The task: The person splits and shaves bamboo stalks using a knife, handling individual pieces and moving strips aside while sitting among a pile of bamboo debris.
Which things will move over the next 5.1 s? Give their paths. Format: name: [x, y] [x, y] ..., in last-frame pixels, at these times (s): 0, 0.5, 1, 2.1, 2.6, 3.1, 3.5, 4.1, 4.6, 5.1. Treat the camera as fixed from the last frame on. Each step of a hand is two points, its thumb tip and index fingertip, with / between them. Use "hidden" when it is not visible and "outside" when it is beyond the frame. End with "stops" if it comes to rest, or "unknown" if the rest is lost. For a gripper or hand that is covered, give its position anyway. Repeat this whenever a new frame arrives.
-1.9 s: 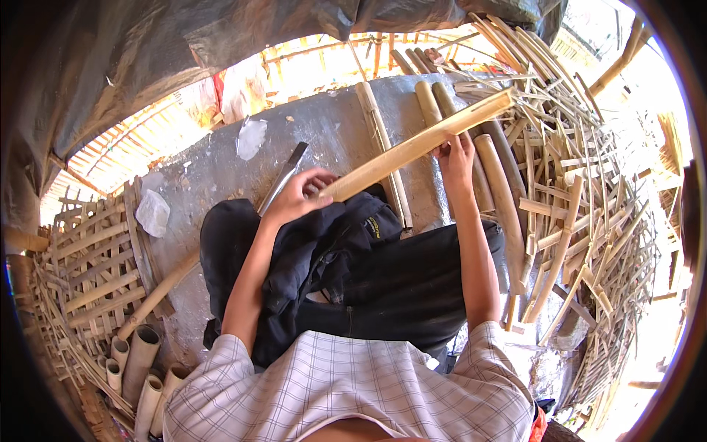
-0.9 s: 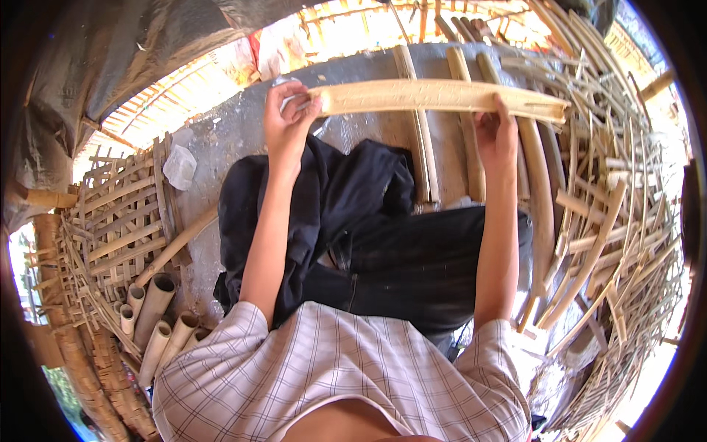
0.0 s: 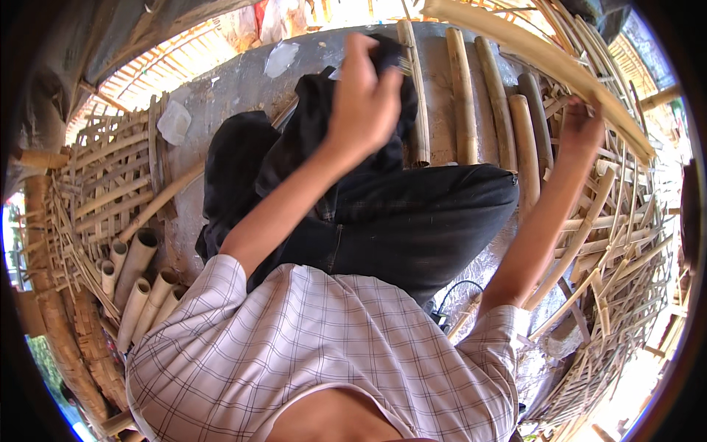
split half bamboo piece: [547, 55] [586, 25] [351, 90] [317, 96] [288, 71] [292, 71] [295, 74] [294, 78] [295, 78] [284, 74]
black cloth: [326, 138] [372, 207] [338, 206] stops
metal-handled knife: [285, 110] [285, 110] [285, 110] [285, 110] [285, 110] [285, 110] [285, 110] [285, 110] [285, 110] [256, 98]
left hand: [392, 68]/[379, 55] [405, 343]/[430, 322] [325, 126]/[324, 128] [257, 82]/[270, 79] [231, 93]/[238, 93] [233, 92]/[239, 93] [231, 93]/[241, 92] [242, 97]/[248, 94] [250, 98]/[253, 97] [237, 101]/[241, 100]
right hand: [594, 93]/[590, 89] [609, 48]/[606, 46] [377, 90]/[377, 88] [316, 103]/[315, 101] [415, 61]/[403, 57] [586, 101]/[586, 125] [337, 115]/[341, 114] [328, 126]/[326, 119] [328, 123]/[311, 108] [345, 118]/[334, 103]

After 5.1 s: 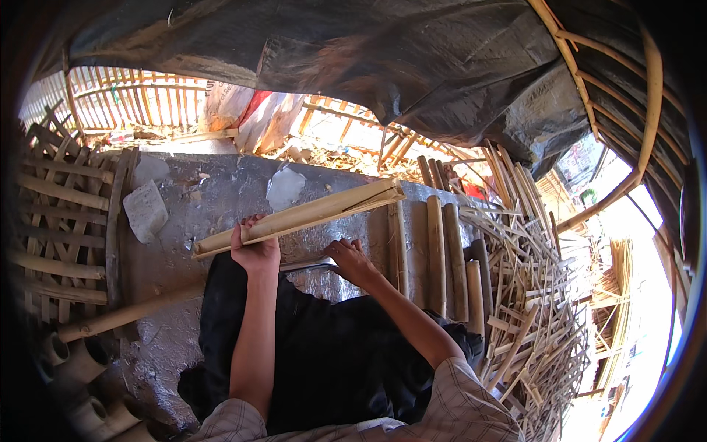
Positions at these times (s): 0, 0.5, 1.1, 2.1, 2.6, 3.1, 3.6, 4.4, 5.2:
split half bamboo piece: [300, 217] [294, 222] [265, 231] [269, 239] [274, 237] [282, 236] [357, 200] [413, 214] [494, 236]
metal-handled knife: [307, 264] [336, 262] [343, 259] [425, 258] [401, 247] [414, 226] [438, 214] [524, 253] [555, 283]
left hand: [237, 225]/[243, 226] [237, 221]/[241, 220] [216, 226]/[217, 224] [223, 223]/[225, 227] [228, 222]/[228, 226] [255, 232]/[251, 211] [365, 200]/[358, 178] [412, 221]/[418, 177] [494, 239]/[502, 208]
right hand: [333, 269]/[327, 252] [330, 281]/[338, 278] [345, 265]/[346, 255] [417, 224]/[414, 233] [371, 249]/[374, 241] [378, 234]/[381, 234] [399, 226]/[404, 228] [474, 264]/[471, 244] [503, 278]/[488, 283]

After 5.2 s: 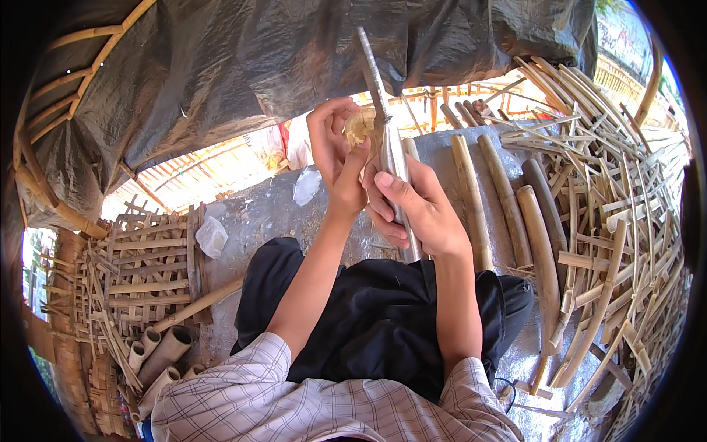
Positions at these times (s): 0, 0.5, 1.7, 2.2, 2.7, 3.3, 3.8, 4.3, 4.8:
split half bamboo piece: [362, 135] [379, 141] [383, 140] [371, 137] [388, 134] [401, 133] [407, 117] [396, 144] [382, 149]
metal-handled knife: [388, 138] [403, 136] [406, 139] [387, 139] [400, 136] [414, 134] [419, 138] [420, 137] [407, 140]
left hand: [368, 137]/[345, 105] [370, 112]/[371, 103] [375, 76]/[373, 77] [359, 69]/[358, 70] [379, 64]/[376, 68] [397, 72]/[390, 79] [402, 91]/[394, 99] [349, 202]/[343, 193] [334, 244]/[334, 235]
right hand: [381, 174]/[378, 189] [409, 153]/[395, 182] [407, 145]/[398, 176] [385, 153]/[382, 183] [390, 152]/[396, 170] [404, 146]/[397, 162] [409, 153]/[402, 166] [416, 146]/[410, 172] [405, 152]/[397, 176]

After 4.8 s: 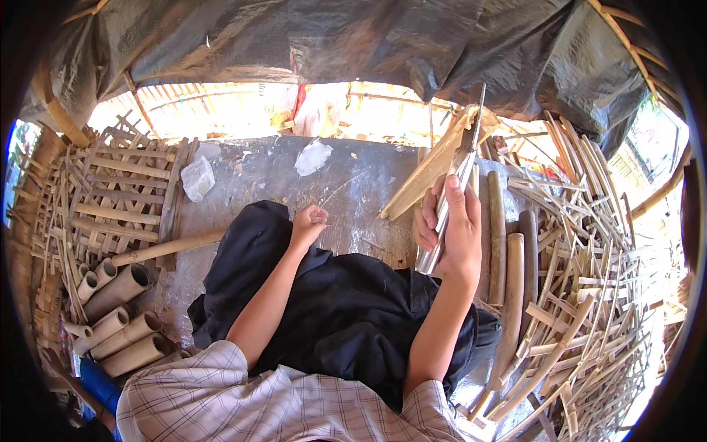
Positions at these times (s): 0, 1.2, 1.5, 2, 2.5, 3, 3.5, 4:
split half bamboo piece: [433, 164] [387, 156] [400, 155] [436, 137] [433, 158] [448, 193] [431, 164] [403, 147]
metal-handled knife: [461, 166] [401, 155] [437, 149] [480, 146] [484, 171] [519, 240] [468, 181] [381, 177]
left hand: [322, 226]/[325, 217] [333, 221]/[333, 222] [331, 223]/[332, 223] [331, 225]/[330, 225] [332, 225]/[331, 227] [330, 225]/[330, 225] [378, 205]/[378, 191] [367, 221]/[370, 220]
right hand: [455, 177]/[436, 194] [372, 199]/[384, 203] [415, 194]/[419, 201] [434, 180]/[442, 192] [459, 194]/[463, 192] [503, 268]/[515, 263] [455, 221]/[468, 212] [363, 185]/[378, 184]

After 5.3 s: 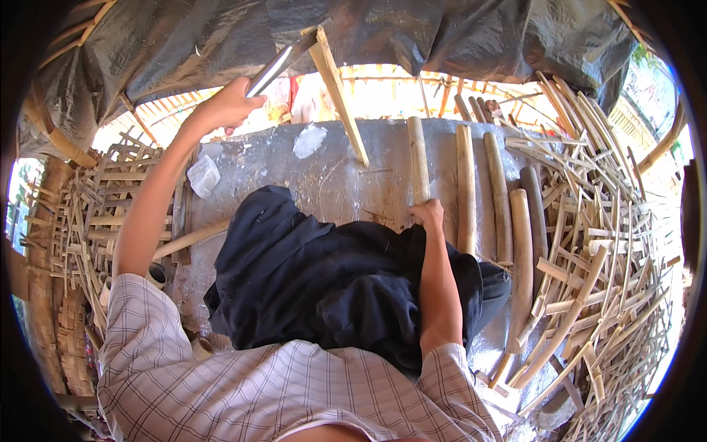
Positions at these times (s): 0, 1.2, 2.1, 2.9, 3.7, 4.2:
split half bamboo piece: [337, 97] [356, 97] [358, 96] [359, 101] [351, 89] [354, 88]
metal-handled knife: [278, 62] [318, 62] [323, 70] [317, 96] [311, 93] [313, 116]
round bamboo pole: [420, 175] [403, 73] [517, 11] [383, 92] [441, 23] [364, 118]
left hand: [267, 97]/[252, 99] [282, 82]/[282, 72] [278, 100]/[281, 88] [287, 121]/[287, 110] [282, 121]/[278, 112] [285, 142]/[283, 138]
right hand: [410, 211]/[422, 205] [440, 164]/[457, 140] [448, 65]/[474, 53] [431, 157]/[442, 124] [423, 67]/[446, 48] [397, 182]/[412, 158]

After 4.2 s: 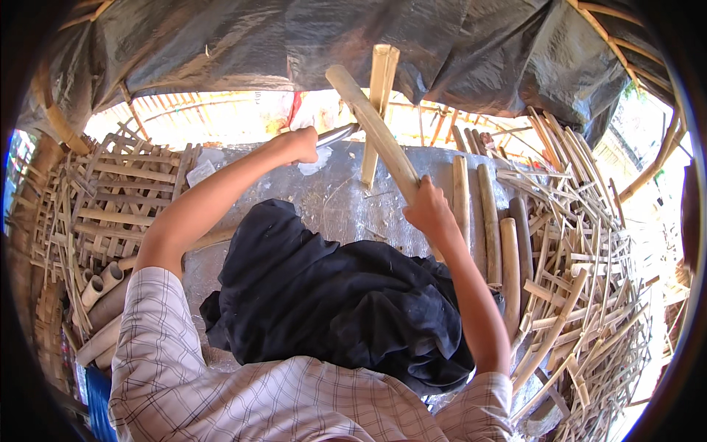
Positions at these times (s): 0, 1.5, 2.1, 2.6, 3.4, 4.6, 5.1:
split half bamboo piece: [377, 114] [394, 130] [372, 142] [376, 180] [339, 149] [348, 158] [350, 169]
metal-handled knife: [334, 135] [351, 192] [349, 210] [345, 237] [324, 207] [325, 192] [341, 193]
round bamboo pole: [383, 144] [392, 173] [362, 176] [335, 179] [335, 188] [405, 173] [407, 145]
left hand: [304, 156]/[300, 152] [354, 212]/[352, 211] [359, 231]/[356, 231] [357, 261]/[347, 258] [325, 231]/[321, 232] [339, 201]/[335, 200] [335, 200]/[335, 198]
right hand: [409, 208]/[424, 186] [389, 248]/[394, 241] [385, 248]/[389, 238] [380, 250]/[385, 235] [378, 262]/[383, 239] [398, 249]/[406, 239] [430, 229]/[437, 208]

